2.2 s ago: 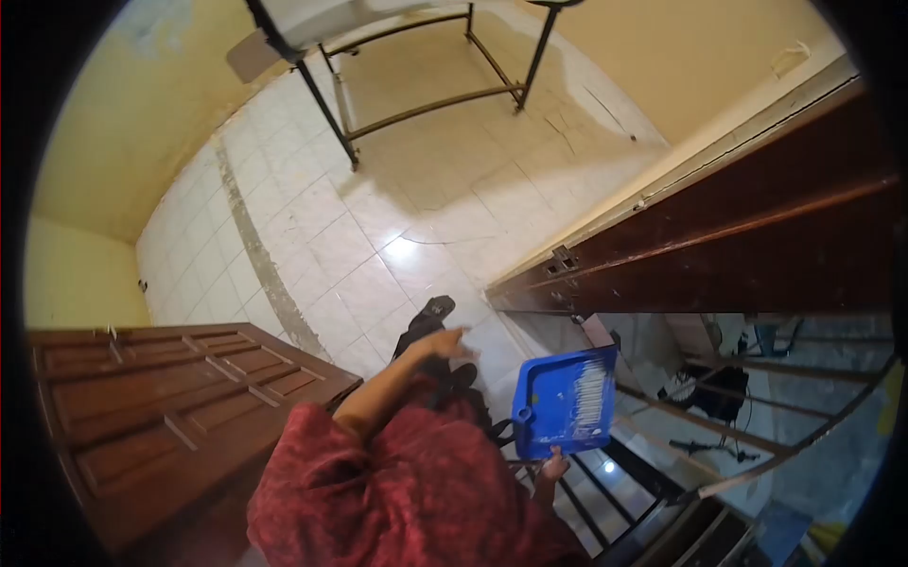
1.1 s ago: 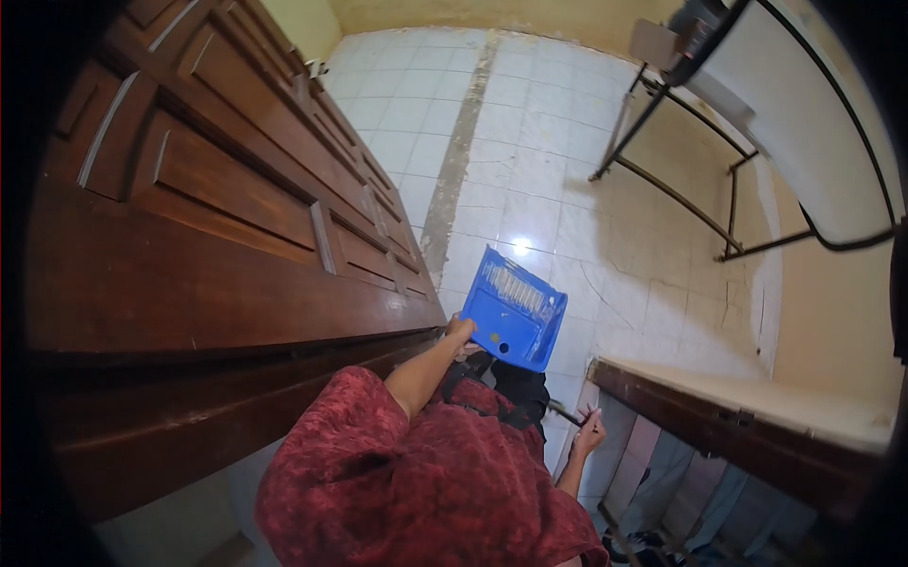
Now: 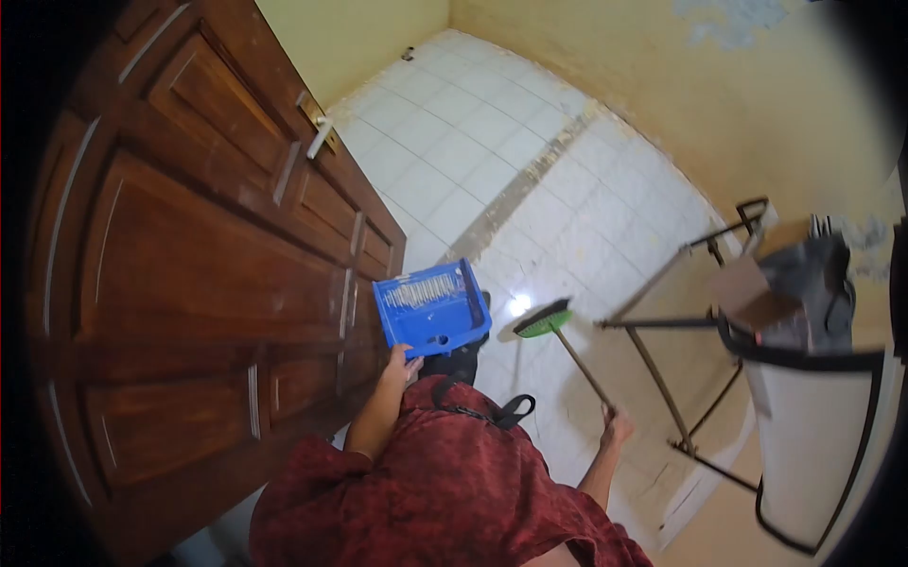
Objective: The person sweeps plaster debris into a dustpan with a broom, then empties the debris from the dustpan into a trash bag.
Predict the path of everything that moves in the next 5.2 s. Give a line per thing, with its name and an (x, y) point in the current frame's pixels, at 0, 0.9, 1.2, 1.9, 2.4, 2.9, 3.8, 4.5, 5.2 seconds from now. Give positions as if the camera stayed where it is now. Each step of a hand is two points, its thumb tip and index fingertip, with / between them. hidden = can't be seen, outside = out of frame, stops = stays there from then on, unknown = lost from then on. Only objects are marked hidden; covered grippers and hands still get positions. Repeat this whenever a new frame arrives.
blue plastic dustpan tray: (431, 309) (409, 142) (382, 140) (332, 140) (348, 138) (347, 152) (342, 154) (340, 151) (331, 154)
green broom with black bristles and wooden handle: (570, 350) (544, 121) (499, 50) (288, 136) (296, 250) (299, 203) (276, 220) (272, 196) (248, 184)
left hand: (405, 342)/(409, 346) (409, 154)/(411, 158) (393, 145)/(399, 149) (361, 124)/(360, 123) (360, 110)/(360, 118) (351, 128)/(348, 127) (354, 128)/(357, 128) (356, 126)/(358, 125) (347, 126)/(351, 128)
right hand: (616, 406)/(614, 405) (572, 123)/(571, 131) (534, 66)/(536, 67) (310, 94)/(311, 93) (297, 218)/(299, 219) (297, 157)/(294, 164) (281, 182)/(278, 187) (275, 169)/(279, 166) (251, 159)/(250, 161)

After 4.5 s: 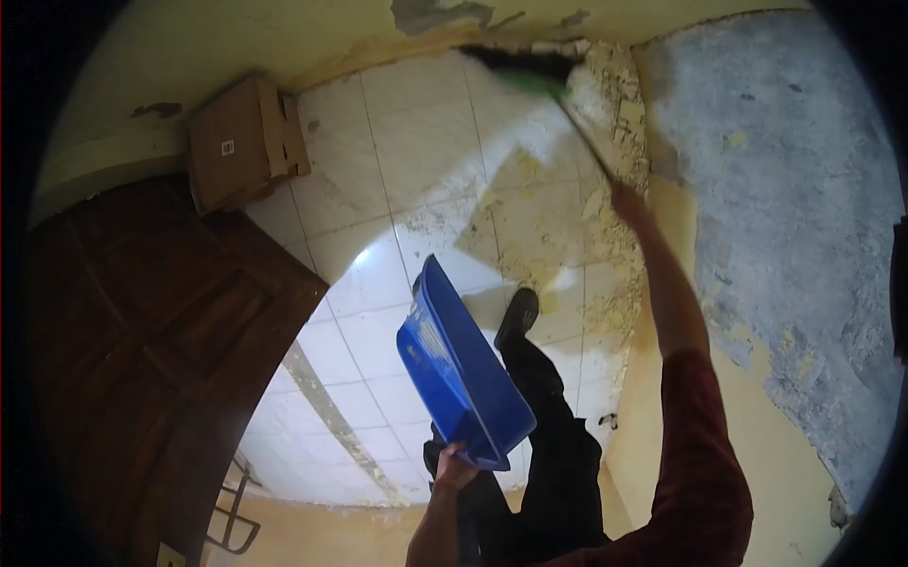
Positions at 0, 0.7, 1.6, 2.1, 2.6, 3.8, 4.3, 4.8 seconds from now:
blue plastic dustpan tray: (461, 371) (475, 353) (507, 336) (511, 336) (494, 315) (518, 302) stops
green broom with black bristles and wooden handle: (577, 130) (647, 106) (648, 150) (660, 146) (662, 266) (596, 283) stops
pile of plaster flakes: (599, 184) (599, 179) (592, 203) (556, 211) stops
left hand: (461, 443)/(472, 435) (480, 433)/(485, 419) (507, 420)/(504, 408) (507, 424)/(504, 411) (453, 388)/(445, 371) (486, 374)/(477, 359) outside/(374, 564) outside/(328, 564)
right hand: (611, 186)/(614, 194) (686, 158)/(684, 150) (675, 208)/(676, 186) (683, 203)/(683, 186) (660, 349)/(666, 332) (574, 405)/(582, 390) (542, 512)/(540, 498) (382, 555)/(378, 541)

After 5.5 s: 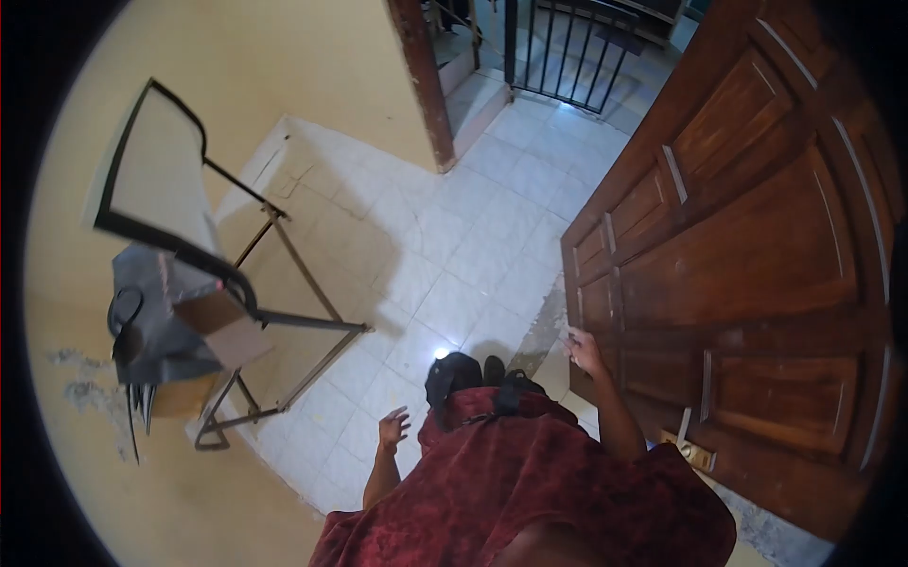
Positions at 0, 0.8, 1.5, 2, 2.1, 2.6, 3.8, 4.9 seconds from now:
black plastic trash bag: hidden (630, 204) (630, 204) (643, 184) (642, 177) (581, 130) (463, 451) (619, 454)
left hand: (403, 416)/(406, 407) (433, 106)/(434, 109) (467, 120)/(463, 125) (464, 106)/(460, 112) (467, 103)/(463, 111) (494, 83)/(493, 89) (517, 280)/(515, 281) (612, 477)/(619, 474)
right hand: (566, 341)/(563, 332) (559, 209)/(562, 212) (635, 182)/(642, 179) (638, 171)/(641, 173) (639, 165)/(641, 167) (594, 133)/(596, 133) (460, 477)/(456, 477) (616, 478)/(618, 480)

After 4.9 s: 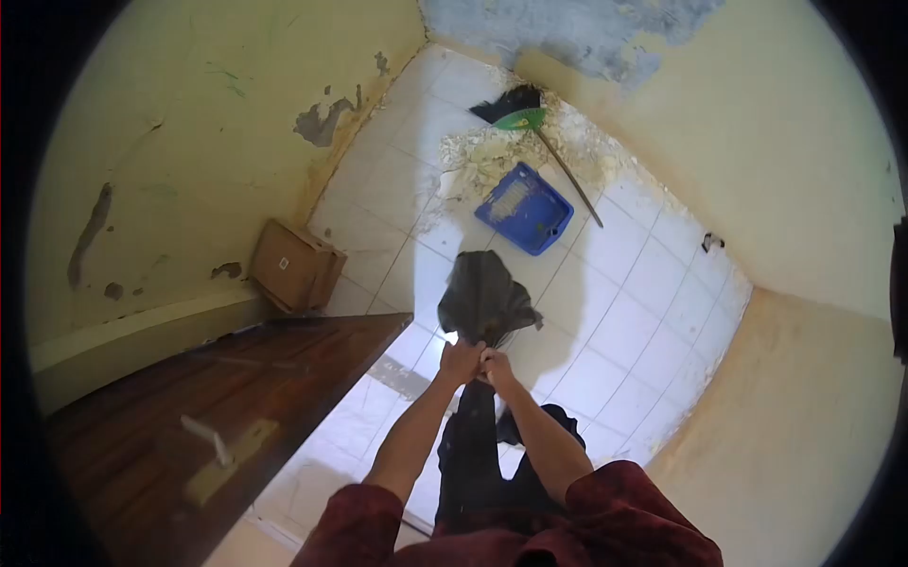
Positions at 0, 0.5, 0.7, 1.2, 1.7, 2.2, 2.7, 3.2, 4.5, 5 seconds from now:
blue plastic dustpan tray: (525, 208) (525, 208) (525, 208) (525, 208) (524, 213) (510, 203) (515, 206) (501, 203) (494, 190) (495, 190)
green broom with black bristles and wooden handle: (549, 147) (549, 147) (549, 147) (549, 147) (533, 116) (422, 98) (421, 115) (357, 161) (457, 59) (485, 63)
black plastic trash bag: (485, 296) (454, 311) (454, 317) (452, 301) stops
left hand: (482, 367)/(480, 351) (448, 335)/(437, 337) (450, 332)/(444, 336) (535, 239)/(519, 241) (529, 250)/(531, 261) (538, 246)/(550, 247) (557, 245)/(560, 254) (532, 237)/(539, 249) (515, 228)/(521, 243) (517, 231)/(520, 246)
right hand: (481, 365)/(483, 363) (499, 323)/(493, 321) (562, 281)/(556, 276) (588, 206)/(589, 195) (588, 157)/(589, 155) (457, 87)/(455, 83) (476, 72)/(461, 70) (376, 119)/(372, 120) (498, 39)/(498, 38) (526, 58)/(527, 56)

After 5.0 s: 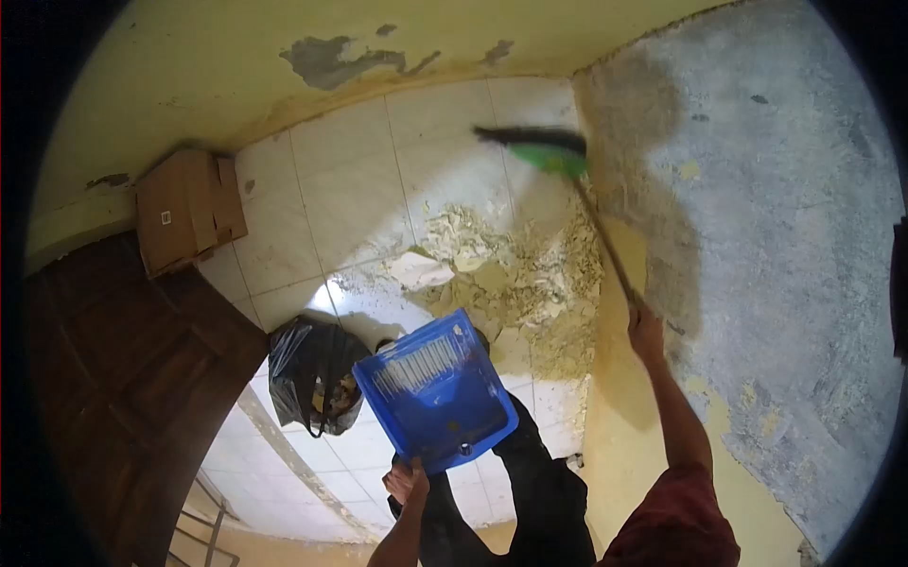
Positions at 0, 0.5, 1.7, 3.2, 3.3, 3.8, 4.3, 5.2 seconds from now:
blue plastic dustpan tray: (436, 391) (436, 392) (439, 395) (438, 433) (444, 437) (470, 446) (475, 423) (483, 401)
green broom with black bristles and wooden handle: (592, 213) (582, 245) (582, 209) (484, 304) (477, 320) (586, 372) (612, 305) (530, 424)
pile of plaster flakes: (505, 272) (505, 272) (505, 272) (504, 300) (512, 297) (535, 340) (535, 340) (480, 363)
left hand: (416, 460)/(408, 467) (416, 457)/(406, 463) (417, 458)/(407, 467) (406, 475)/(398, 473) (408, 475)/(399, 472) (428, 468)/(418, 465) (435, 435)/(431, 433) (446, 403)/(441, 398)
right hand: (631, 294)/(635, 283) (611, 318)/(614, 307) (615, 281)/(616, 279) (546, 372)/(545, 351) (541, 377)/(539, 356) (620, 432)/(623, 422) (620, 347)/(620, 327) (563, 454)/(564, 437)

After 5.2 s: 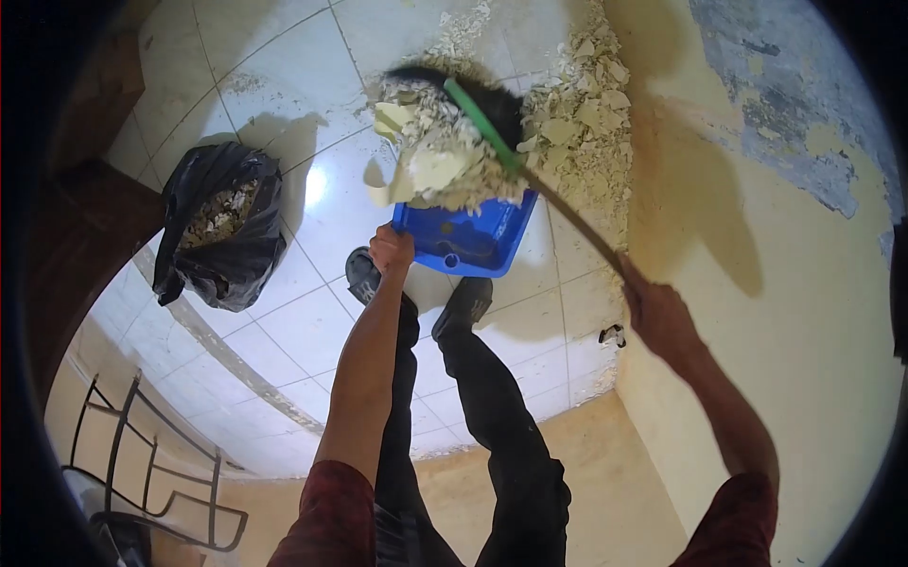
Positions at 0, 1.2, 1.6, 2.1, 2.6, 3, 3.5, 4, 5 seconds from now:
blue plastic dustpan tray: (464, 220) (460, 250) (460, 273) (465, 270) (461, 247) (457, 232) (472, 241) (477, 227) (466, 222)
green broom with black bristles and wooden handle: (550, 197) (559, 293) (630, 126) (525, 296) (574, 327) (590, 220) (496, 252) stops
black plastic trash bag: (221, 224) (221, 224) (221, 224) (221, 224) (221, 224) (221, 224) (221, 224) (221, 224) (315, 254)
pile of plaster flakes: (447, 146) (442, 190) (448, 210) (444, 232) (436, 206) (435, 188) (463, 197) (476, 183) (465, 172)
left hand: (403, 234)/(396, 230) (404, 255)/(394, 253) (416, 308)/(415, 307) (418, 290)/(412, 295) (420, 289)/(417, 279) (427, 294)/(425, 284) (439, 309)/(438, 300) (364, 366)/(346, 341) (386, 356)/(379, 345)
right hand: (629, 292)/(627, 253) (629, 348)/(624, 309) (725, 238)/(717, 192) (632, 319)/(609, 288) (652, 387)/(653, 361) (589, 256)/(592, 251) (502, 322)/(502, 293) (519, 290)/(512, 286) (532, 264)/(531, 261)

